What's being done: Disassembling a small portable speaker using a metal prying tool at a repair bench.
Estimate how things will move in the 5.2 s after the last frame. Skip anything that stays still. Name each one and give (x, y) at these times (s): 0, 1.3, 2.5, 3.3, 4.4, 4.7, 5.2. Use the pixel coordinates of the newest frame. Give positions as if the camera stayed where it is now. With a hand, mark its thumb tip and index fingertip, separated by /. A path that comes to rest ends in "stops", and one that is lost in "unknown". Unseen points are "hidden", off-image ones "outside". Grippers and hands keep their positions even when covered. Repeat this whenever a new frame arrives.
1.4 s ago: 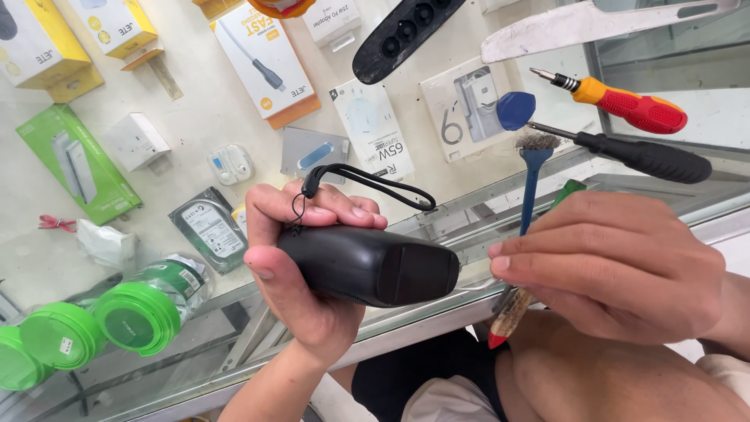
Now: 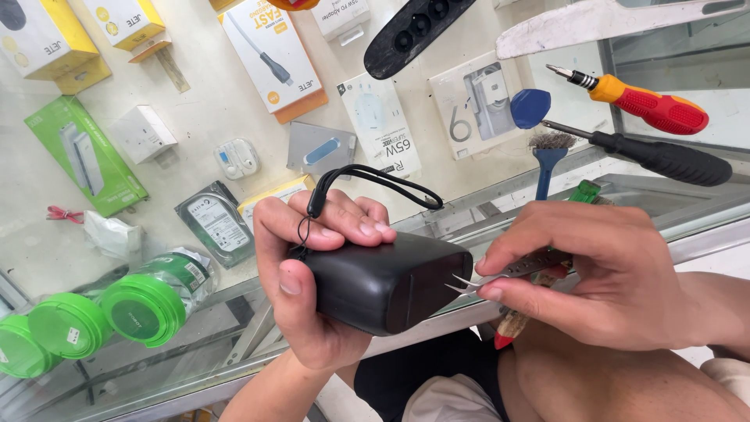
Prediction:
black portable speaker with wrist strap: (381, 281) (371, 294) (389, 283) (405, 258) stops
curved metal tweezers: (506, 275) (489, 277) (502, 280) (503, 259) (511, 259) (508, 266) (506, 266)
left hand: (294, 266)/(325, 248) (281, 277)/(317, 258) (314, 310)/(347, 236) (335, 251)/(359, 201) (347, 251)/(359, 199) (354, 250)/(361, 198) (357, 249)/(360, 200)
right hand: (484, 285)/(493, 274) (461, 289)/(466, 282) (473, 287)/(475, 283) (521, 252)/(515, 237) (525, 242)/(524, 240) (518, 252)/(519, 246) (515, 252)/(520, 246)

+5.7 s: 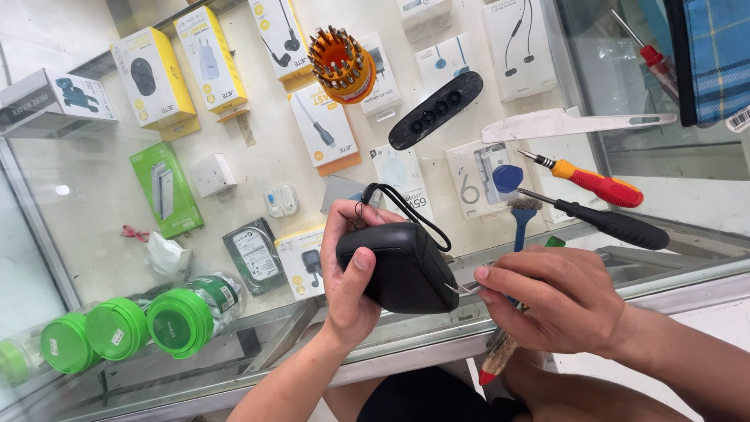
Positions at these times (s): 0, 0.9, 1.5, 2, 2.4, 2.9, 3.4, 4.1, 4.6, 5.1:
curved metal tweezers: (476, 286) (473, 286) (473, 285) (473, 285) (473, 287) (473, 286) (460, 293) (461, 283) (476, 278) (471, 274)
left hand: (365, 251)/(375, 228) (367, 251)/(376, 228) (366, 253)/(376, 227) (369, 260)/(377, 230) (362, 273)/(352, 166) (361, 269)/(381, 194) (346, 254)/(386, 201) (349, 253)/(387, 201) (405, 260)/(377, 190) (381, 258)/(377, 192)
right hand: (486, 281)/(486, 274) (482, 280)/(482, 273) (482, 281)/(482, 273) (483, 280)/(483, 274) (483, 282)/(483, 274) (481, 282)/(484, 274) (495, 283)/(467, 280) (486, 282)/(470, 274) (493, 272)/(483, 269) (489, 269)/(480, 263)

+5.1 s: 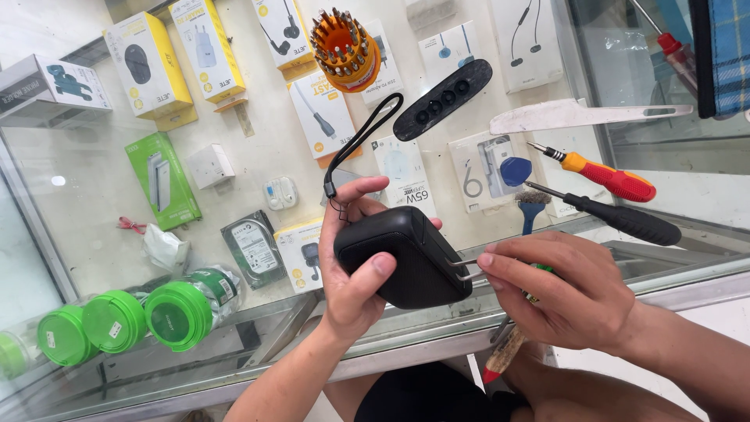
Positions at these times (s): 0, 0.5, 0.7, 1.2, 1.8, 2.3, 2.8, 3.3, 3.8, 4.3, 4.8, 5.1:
black portable speaker with wrist strap: (404, 256) (396, 268) stops
curved metal tweezers: (478, 270) (465, 274) (465, 280) (466, 275) (475, 283) (472, 279) (472, 280) (478, 286) (488, 291) stops
left hand: (387, 254)/(382, 184) (366, 269)/(379, 195) (368, 270)/(383, 199) (369, 273)/(382, 201) (365, 274)/(380, 205) (366, 271)/(381, 205) stops
right hand: (497, 265)/(488, 259) (490, 273)/(474, 268) (482, 281)/(475, 272) (482, 277)/(477, 269) (512, 271)/(485, 277) (495, 278)/(481, 273) (479, 280)/(479, 267) (495, 280)/(485, 269) (501, 287)/(495, 269) (503, 285)/(498, 270) (508, 282)/(501, 270) (502, 281)/(497, 266)

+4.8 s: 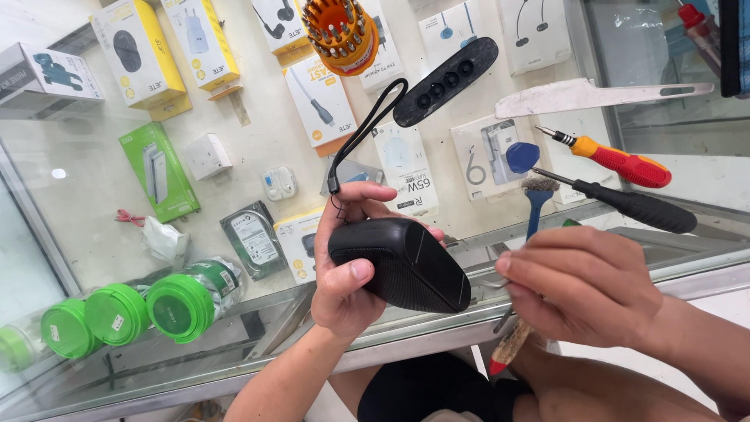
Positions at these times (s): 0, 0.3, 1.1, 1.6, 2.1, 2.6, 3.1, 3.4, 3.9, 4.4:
curved metal tweezers: (499, 282) (497, 280) (495, 280) (496, 280) (487, 276) (477, 285) (477, 287) (476, 288) (475, 290) (473, 293)
left hand: (370, 265)/(388, 195) (368, 265)/(387, 197) (371, 263)/(387, 195) (370, 263)/(387, 197) (370, 263)/(390, 196) (378, 268)/(400, 203) (378, 262)/(403, 204) (378, 256)/(409, 201) (383, 264)/(399, 221) (389, 264)/(400, 229)
right hand: (514, 275)/(507, 263) (508, 274)/(503, 259) (506, 271)/(503, 265) (502, 275)/(497, 260) (494, 279)/(496, 265) (485, 277)/(491, 276) (484, 275)/(490, 277) (487, 274)/(488, 276) (488, 280)/(489, 281) (490, 287)/(484, 280)

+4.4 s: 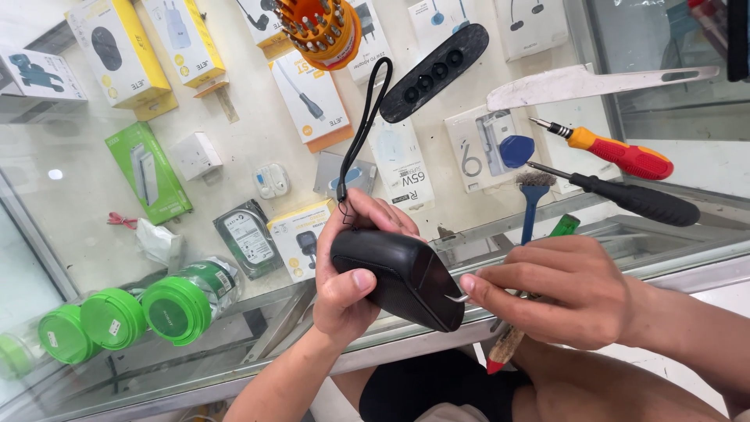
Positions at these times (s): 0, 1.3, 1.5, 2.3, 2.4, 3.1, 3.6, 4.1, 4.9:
black portable speaker with wrist strap: (398, 277) (394, 275) (395, 274) (396, 275) (394, 274) (384, 280) (385, 292) (384, 294) (390, 296)
curved metal tweezers: (465, 298) (471, 283) (471, 287) (471, 291) (470, 291) (458, 286) stops
left hand: (374, 274)/(388, 234) (364, 270)/(383, 226) (363, 268)/(382, 225) (365, 269)/(382, 227) (363, 270)/(380, 226) (355, 305)/(362, 247) (364, 325)/(369, 266) (370, 332)/(366, 268) (374, 336)/(370, 275)
right hand: (483, 292)/(477, 284) (487, 277)/(483, 273) (480, 277)/(483, 272) (480, 275)/(478, 276) (480, 271)/(475, 277) (501, 275)/(462, 277) (483, 273)/(468, 270) (478, 280)/(467, 273) (476, 285)/(477, 278)

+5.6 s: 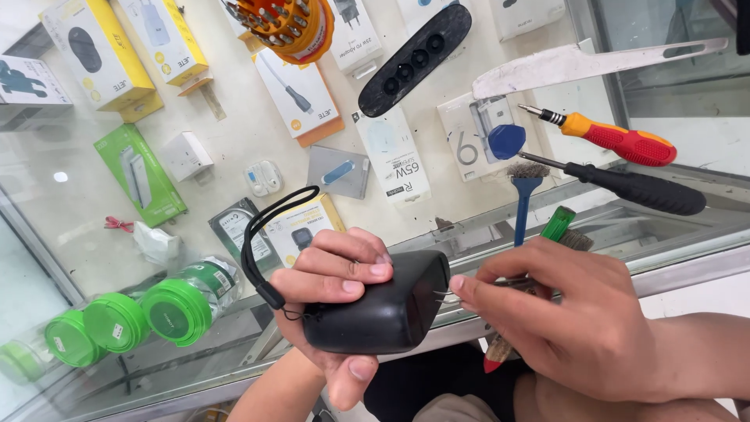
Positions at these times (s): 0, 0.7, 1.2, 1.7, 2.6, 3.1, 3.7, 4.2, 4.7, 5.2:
black portable speaker with wrist strap: (381, 307) (385, 305) (381, 305) (376, 305) (374, 290) (377, 289) (382, 288) (380, 291) (380, 289) (383, 280)
curved metal tweezers: (456, 297) (464, 295) (497, 279) (474, 292) (469, 299) (466, 308) (462, 311) (465, 311) (465, 311) (469, 264)
left hand: (363, 361)/(351, 295) (368, 360)/(352, 297) (361, 356)/(352, 291) (358, 351)/(347, 286) (334, 310)/(345, 254) (343, 307)/(357, 253) (333, 282)/(363, 240) (329, 282)/(359, 243) (326, 283)/(357, 242) (298, 281)/(349, 250)
right hand: (480, 285)/(463, 288) (498, 284)/(486, 296) (502, 296)/(495, 296) (528, 310)/(487, 279) (515, 316)/(486, 292) (509, 328)/(479, 304) (491, 321)/(477, 305) (503, 320)/(483, 302) (501, 315)/(481, 301) (429, 314)/(443, 250)

